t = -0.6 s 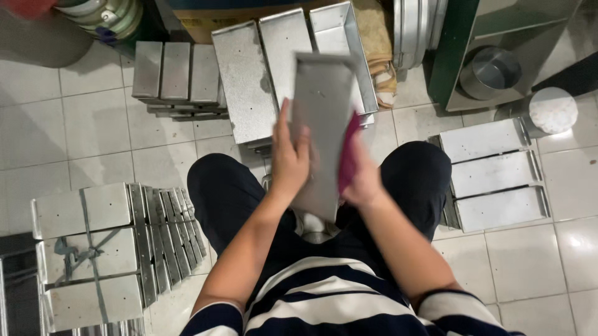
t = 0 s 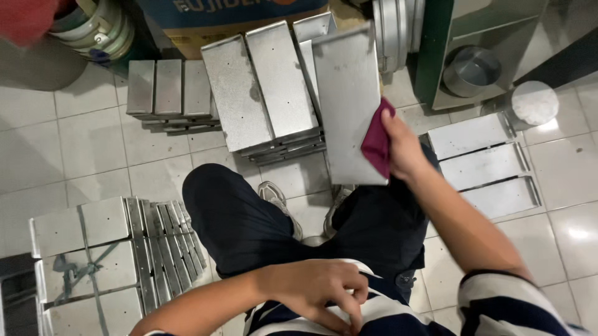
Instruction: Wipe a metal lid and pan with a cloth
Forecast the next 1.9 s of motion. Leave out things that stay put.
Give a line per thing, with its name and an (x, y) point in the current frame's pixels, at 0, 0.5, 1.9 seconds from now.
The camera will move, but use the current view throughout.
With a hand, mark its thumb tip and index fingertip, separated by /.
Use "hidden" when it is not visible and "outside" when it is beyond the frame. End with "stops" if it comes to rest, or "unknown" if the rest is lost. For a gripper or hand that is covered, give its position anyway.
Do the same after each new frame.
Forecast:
flat rectangular metal lid: (349, 107) (361, 95) (295, 87)
maroon cloth: (377, 140) (394, 122) (294, 71)
left hand: outside (360, 288)/(363, 271) (270, 81)/(306, 80)
right hand: (386, 119)/(372, 122) (399, 95)/(387, 100) (282, 115)/(281, 90)

